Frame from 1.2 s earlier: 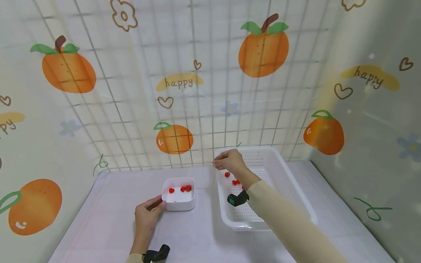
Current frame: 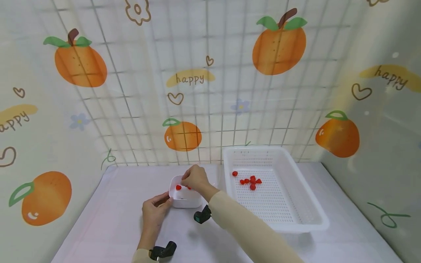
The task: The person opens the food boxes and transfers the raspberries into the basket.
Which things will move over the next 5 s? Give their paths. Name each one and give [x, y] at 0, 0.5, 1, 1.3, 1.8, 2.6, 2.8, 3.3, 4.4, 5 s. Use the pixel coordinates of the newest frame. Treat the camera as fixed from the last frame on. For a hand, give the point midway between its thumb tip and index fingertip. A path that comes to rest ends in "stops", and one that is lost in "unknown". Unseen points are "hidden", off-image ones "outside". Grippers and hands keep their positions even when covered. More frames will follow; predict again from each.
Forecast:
red raspberry: [178, 188] [178, 188] [177, 187] [175, 190] [174, 194] [175, 194] [175, 189] [180, 173] [226, 160] [253, 172]
right hand: [196, 179] [193, 183] [193, 184] [192, 186] [192, 189] [190, 190] [190, 185] [195, 171] [240, 158] [266, 170]

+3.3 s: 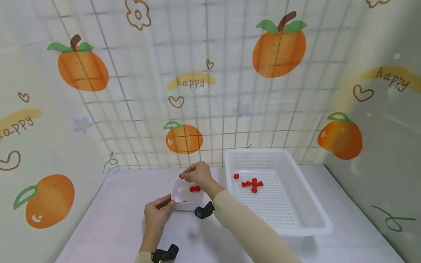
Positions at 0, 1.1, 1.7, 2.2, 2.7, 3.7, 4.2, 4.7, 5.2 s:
red raspberry: [181, 176] [227, 162] [255, 175] [262, 187] stops
right hand: [197, 173] [242, 160] [268, 172] [275, 183] [276, 184] [247, 161] [223, 166] [209, 175] [206, 181]

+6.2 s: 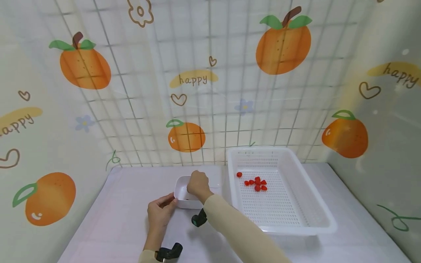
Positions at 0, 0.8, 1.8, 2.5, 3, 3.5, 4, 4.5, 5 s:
red raspberry: hidden hidden [192, 166] [240, 159] [261, 170] [269, 183] [267, 187] stops
right hand: [206, 183] [204, 184] [207, 166] [254, 159] [275, 170] [283, 183] [283, 183] [270, 166] [240, 160]

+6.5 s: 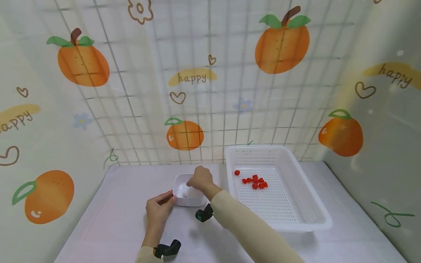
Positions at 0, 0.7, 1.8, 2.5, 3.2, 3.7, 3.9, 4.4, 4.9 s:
red raspberry: hidden hidden hidden hidden hidden hidden hidden [195, 174] [217, 160]
right hand: [205, 179] [205, 180] [205, 180] [207, 179] [206, 185] [206, 182] [206, 178] [209, 167] [231, 155]

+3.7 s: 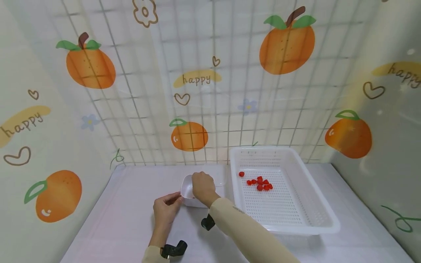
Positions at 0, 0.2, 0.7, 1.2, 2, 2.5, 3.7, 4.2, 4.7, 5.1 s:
red raspberry: hidden hidden [199, 175] [221, 161] [269, 171] [274, 181] hidden [273, 182] stops
right hand: [210, 183] [210, 179] [214, 168] [235, 156] [282, 167] [287, 176] [257, 153] [230, 159] [214, 175] [211, 185]

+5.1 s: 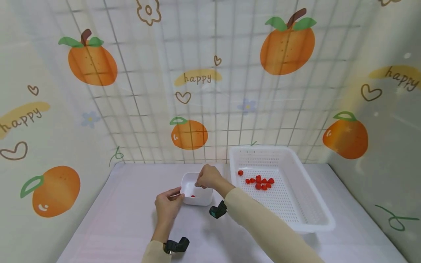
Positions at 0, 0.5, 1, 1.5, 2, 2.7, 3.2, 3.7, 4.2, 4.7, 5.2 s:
red raspberry: [193, 196] hidden hidden hidden [192, 189] [215, 162] [243, 158] [260, 166] [265, 180] [265, 183] [265, 184]
right hand: [210, 183] [212, 188] [209, 191] [206, 191] [204, 184] [229, 158] [256, 155] [273, 163] [278, 176] [278, 179] [273, 172]

